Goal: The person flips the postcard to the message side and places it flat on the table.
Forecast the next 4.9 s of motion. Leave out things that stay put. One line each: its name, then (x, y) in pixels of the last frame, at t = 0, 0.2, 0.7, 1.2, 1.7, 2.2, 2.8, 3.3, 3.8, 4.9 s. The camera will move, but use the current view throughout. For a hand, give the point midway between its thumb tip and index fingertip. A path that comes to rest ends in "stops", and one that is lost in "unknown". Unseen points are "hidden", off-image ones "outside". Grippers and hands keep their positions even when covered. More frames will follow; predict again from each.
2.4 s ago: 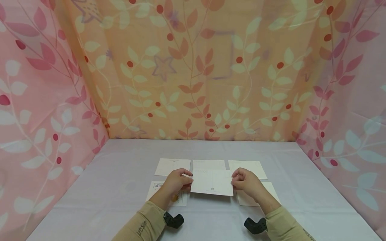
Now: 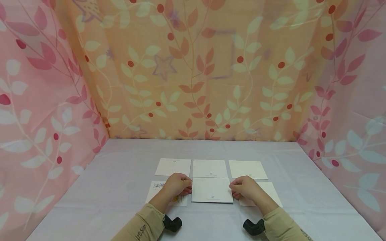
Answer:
left hand: (191, 185) (191, 185) (191, 184) (191, 184) (190, 183) (185, 182) (176, 181) (166, 181) (157, 182) (147, 184)
right hand: (229, 190) (229, 189) (229, 189) (229, 189) (230, 186) (224, 183) (211, 181) (200, 185) (192, 186) (185, 191)

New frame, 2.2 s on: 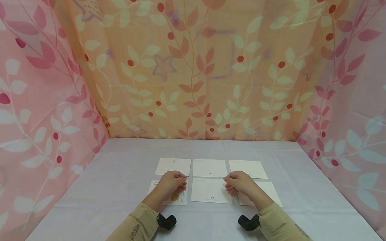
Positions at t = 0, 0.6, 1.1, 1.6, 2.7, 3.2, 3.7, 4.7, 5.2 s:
left hand: (185, 181) (176, 181) (166, 181) (157, 181) (147, 184) stops
right hand: (224, 182) (211, 181) (200, 185) (192, 186) (185, 191) stops

